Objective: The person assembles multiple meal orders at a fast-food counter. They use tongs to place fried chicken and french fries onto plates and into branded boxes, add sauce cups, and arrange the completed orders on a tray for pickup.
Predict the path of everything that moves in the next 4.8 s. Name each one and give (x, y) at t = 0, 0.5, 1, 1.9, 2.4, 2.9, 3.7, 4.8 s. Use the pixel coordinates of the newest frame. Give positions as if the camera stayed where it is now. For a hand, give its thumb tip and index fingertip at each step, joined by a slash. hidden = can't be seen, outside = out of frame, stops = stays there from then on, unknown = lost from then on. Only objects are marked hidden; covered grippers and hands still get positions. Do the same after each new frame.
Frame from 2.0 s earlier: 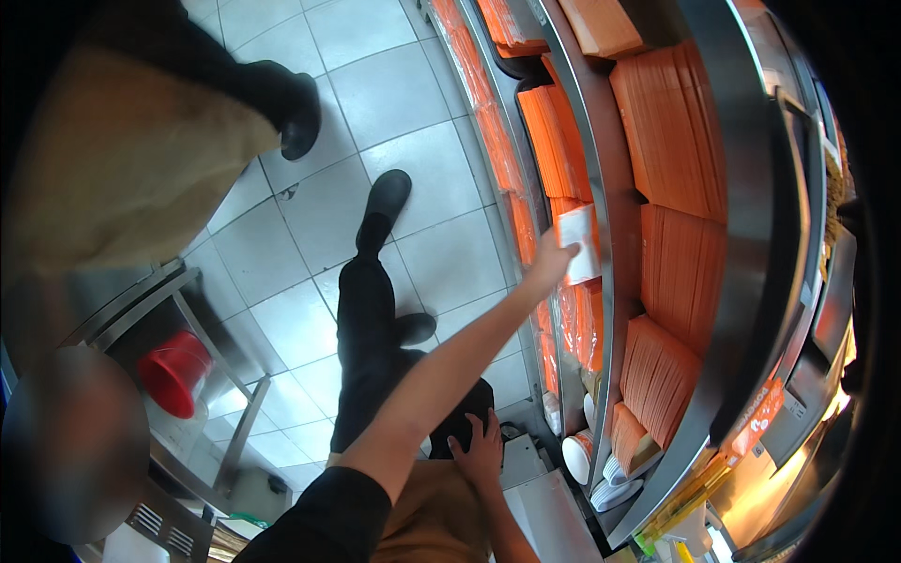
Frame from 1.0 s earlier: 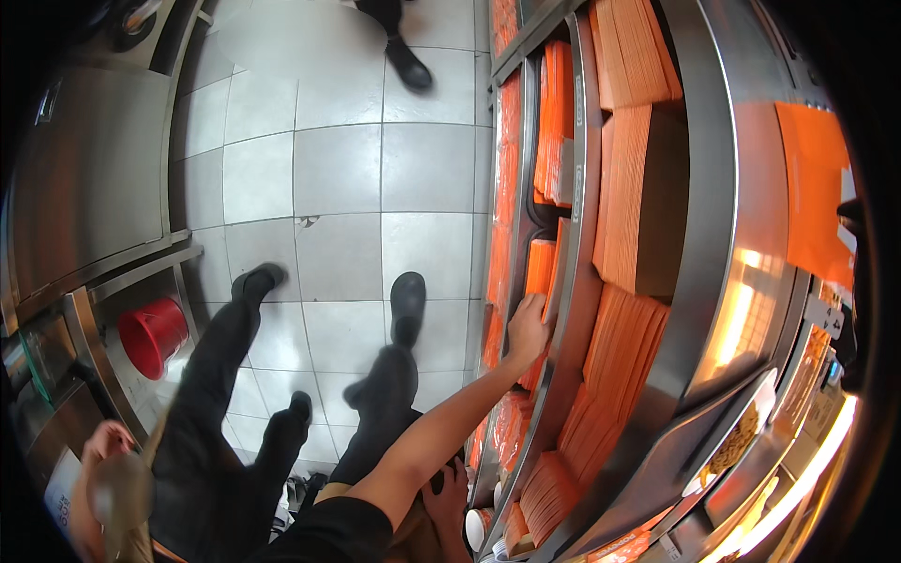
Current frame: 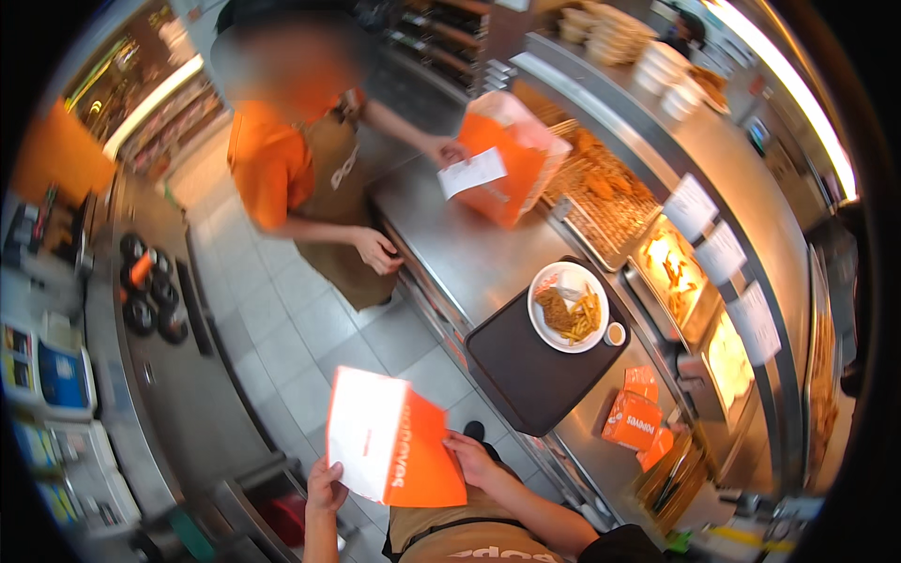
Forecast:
orange Popeyes paper bag: (391, 442) (379, 387) (373, 424) (438, 347) (408, 375) (429, 505) (550, 521) (607, 470)
left hand: (340, 466)/(347, 447) (308, 360)/(308, 342) (357, 429)/(381, 419) (373, 413)/(370, 398) (365, 394)/(358, 379) (430, 501)/(479, 475) (596, 485)/(605, 486) (572, 499)/(574, 498)
right hand: (448, 440)/(437, 432) (392, 398)/(396, 393) (354, 423)/(364, 414) (428, 361)/(445, 347) (410, 391)/(412, 386) (437, 529)/(434, 514) (563, 545)/(560, 540) (650, 521)/(662, 501)

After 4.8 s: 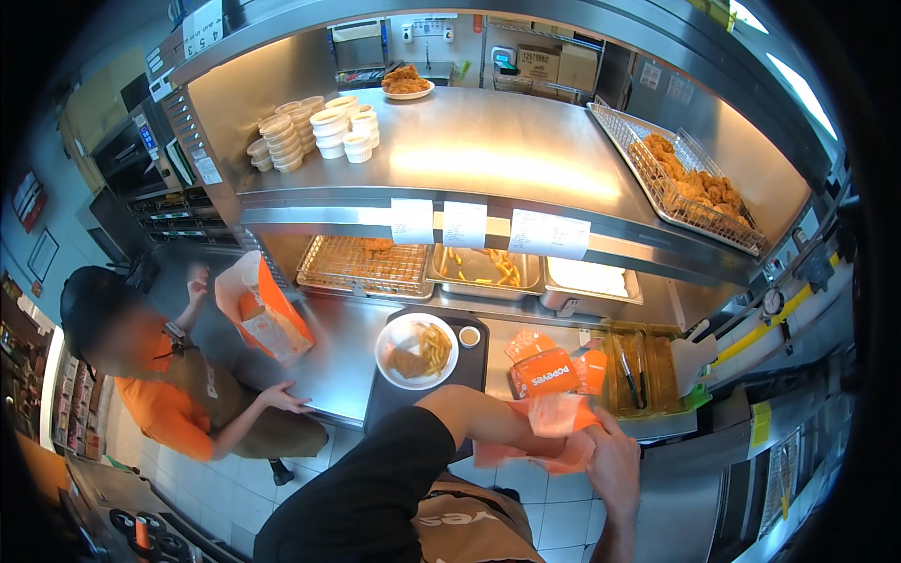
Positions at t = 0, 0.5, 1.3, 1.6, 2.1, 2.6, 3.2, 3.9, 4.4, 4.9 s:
orange Popeyes paper bag: (542, 434) (580, 441) (606, 421) (570, 406) (534, 397) (554, 377) (560, 384) (444, 417) (432, 424) (413, 426)
orange Popeyes food box: (545, 374) (545, 374) (527, 364) (564, 347) (544, 406) (565, 396) (564, 390) (482, 416) (430, 428) (417, 426)
left hand: (554, 467)/(557, 464) (584, 455)/(588, 448) (511, 374)/(500, 359) (536, 346)/(504, 321) (557, 407)/(562, 399) (566, 391)/(574, 380) (572, 418)/(566, 377) (395, 420)/(387, 407) (385, 423)/(381, 416) (326, 357)/(313, 340)
right hand: (593, 446)/(587, 426) (638, 444)/(634, 425) (660, 396)/(646, 375) (615, 382)/(600, 357) (598, 397)/(595, 364) (599, 419)/(613, 366) (585, 381)/(589, 371) (507, 412)/(499, 405) (480, 418)/(483, 413) (474, 416)/(482, 403)

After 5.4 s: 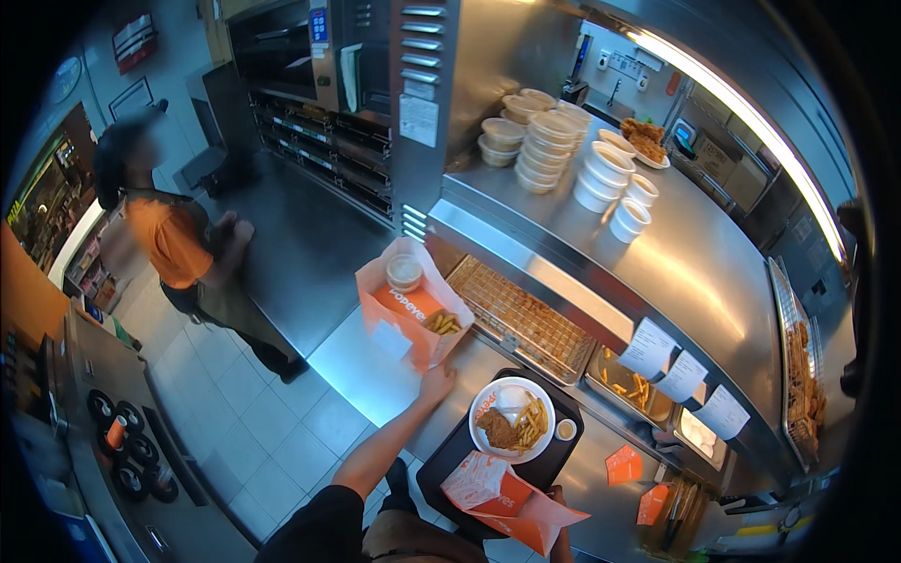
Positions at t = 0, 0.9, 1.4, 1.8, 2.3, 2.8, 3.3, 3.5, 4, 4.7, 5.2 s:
orange Popeyes paper bag: (510, 504) (439, 457) (378, 411) (371, 401) (308, 407) (235, 365) (218, 327) (226, 311) (271, 280) (246, 262) (246, 262)
orange Popeyes food box: (500, 500) (439, 457) (384, 414) (383, 399) (329, 417) (266, 391) hidden hidden hidden hidden hidden
filled orange paper bag with receipt: (411, 307) (335, 229) (335, 232) (335, 232) (335, 232) (344, 239) (363, 278) (391, 327) (474, 387) (469, 355) (453, 352)
dark serving tray with a meal: (500, 453) (432, 407) (388, 376) (387, 373) (336, 380) (264, 339) (253, 311) (270, 301) (308, 280) (285, 260) (285, 260)
left hand: (456, 371)/(447, 355) (388, 292)/(389, 283) (305, 422)/(309, 415) (350, 423)/(358, 414) (295, 426)/(302, 419) (235, 394)/(244, 386) (227, 359)/(235, 351) (241, 340)/(250, 334) (272, 315)/(284, 311) (373, 447)/(376, 434) (463, 421)/(464, 413)
right hand: (535, 498)/(549, 492) (480, 466)/(489, 460) (433, 436)/(445, 428) (448, 428)/(452, 425) (343, 258)/(356, 240) (344, 232)/(359, 229) (362, 272)/(376, 271) (398, 323)/(409, 325) (502, 391)/(509, 390) (450, 519)/(454, 524) (494, 560)/(494, 559)

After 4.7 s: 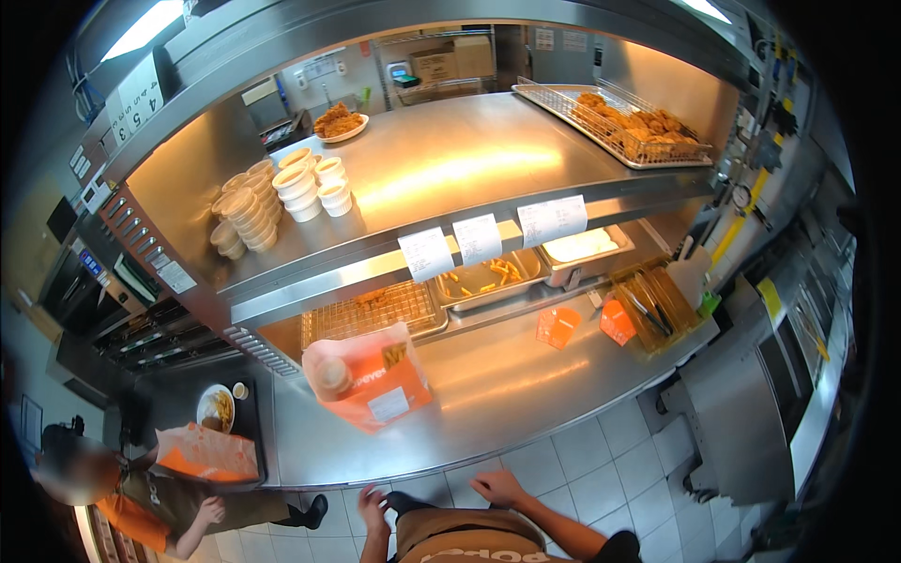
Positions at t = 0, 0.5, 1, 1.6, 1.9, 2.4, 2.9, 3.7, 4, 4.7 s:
white order ticket: (477, 238) (477, 238) (477, 238) (276, 420) (220, 438) hidden hidden hidden hidden hidden
left hand: (379, 495)/(372, 486) (409, 420)/(405, 415) (471, 336)/(455, 324) (283, 445)/(282, 441) (230, 447)/(229, 448) (214, 429)/(220, 427) (449, 447)/(451, 438) (534, 276)/(523, 240) (557, 319)/(556, 292) (548, 455)/(541, 445)
right hand: (470, 487)/(479, 487) (563, 476)/(564, 475) (604, 433)/(603, 434) (543, 443)/(545, 446) (507, 471)/(511, 473) (511, 517)/(517, 518) (578, 459)/(579, 453) (643, 359)/(642, 364) (639, 352)/(638, 356) (647, 368)/(646, 372)

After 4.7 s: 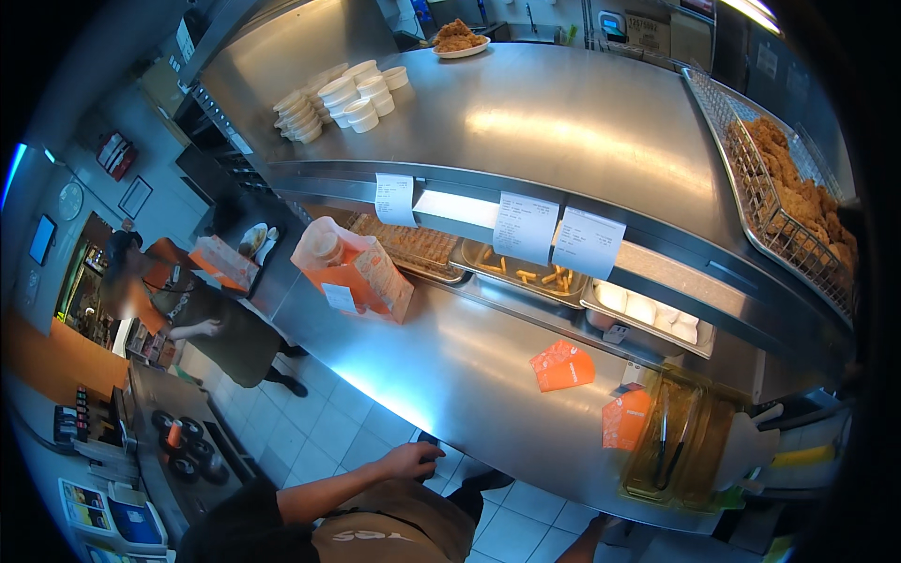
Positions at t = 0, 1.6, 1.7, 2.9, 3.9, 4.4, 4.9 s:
dark serving tray with a meal: (246, 253) (246, 253) (246, 253) (252, 259) (227, 261) stops
empty dark serving tray: hidden hidden hidden hidden (287, 335) (311, 281) (332, 359)
white Popeyes plate: hidden (482, 365) (479, 361) hidden (367, 332) stops
left hand: (435, 466)/(443, 454) (308, 342)/(309, 335) (295, 344)/(296, 338) (268, 325)/(270, 325) (278, 393)/(281, 388) (291, 340)/(302, 335) (270, 387)/(283, 378)
right hand: (635, 488)/(634, 489) (475, 414)/(483, 409) (472, 413)/(481, 408) (282, 308)/(285, 295) (272, 357)/(277, 340) (290, 349)/(297, 334) (311, 396)/(316, 391)

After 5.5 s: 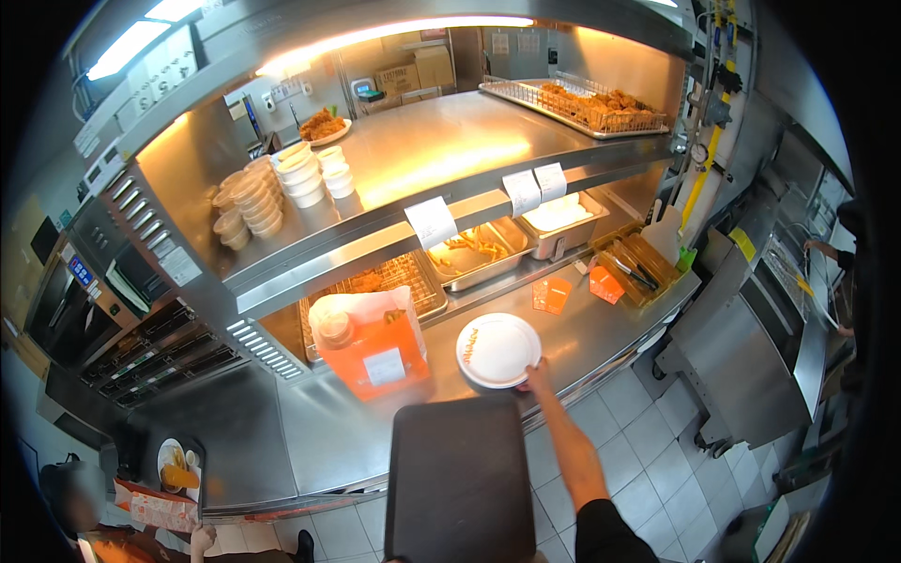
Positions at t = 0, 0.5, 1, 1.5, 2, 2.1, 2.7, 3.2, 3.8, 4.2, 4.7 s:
filled orange paper bag with receipt: (369, 343) (369, 343) (369, 343) (369, 343) (369, 343) (369, 343) (369, 343) (369, 343) (366, 345) (300, 396) (261, 409)
empty dark serving tray: (459, 481) (515, 403) (505, 388) (484, 385) (497, 368) stops
white Popeyes plate: (498, 350) (607, 319) (487, 347) (466, 343) stops
white wrapped rice portion: hidden hidden hidden hidden hidden hidden (552, 235) (462, 334) (465, 326) stops
white wrapped rice portion: hidden hidden hidden hidden hidden hidden (579, 354) (535, 373) stops
left hand: (404, 559)/outside (489, 482)/(493, 473) (508, 461)/(508, 452) (484, 459)/(484, 454) (546, 280)/(539, 277) (543, 242)/(535, 240) (555, 228)/(539, 228) (480, 336)/(466, 328) (354, 390)/(338, 377) (304, 437)/(286, 438) (304, 435)/(306, 429)
right hand: (529, 364)/(536, 355) (639, 348)/(642, 341) (516, 364)/(514, 354) (576, 399)/(570, 383) (554, 236)/(555, 225) (544, 242)/(542, 228) (581, 362)/(562, 348) (568, 363)/(562, 354) (421, 333)/(414, 333) (350, 372)/(348, 372) (617, 285)/(616, 276)

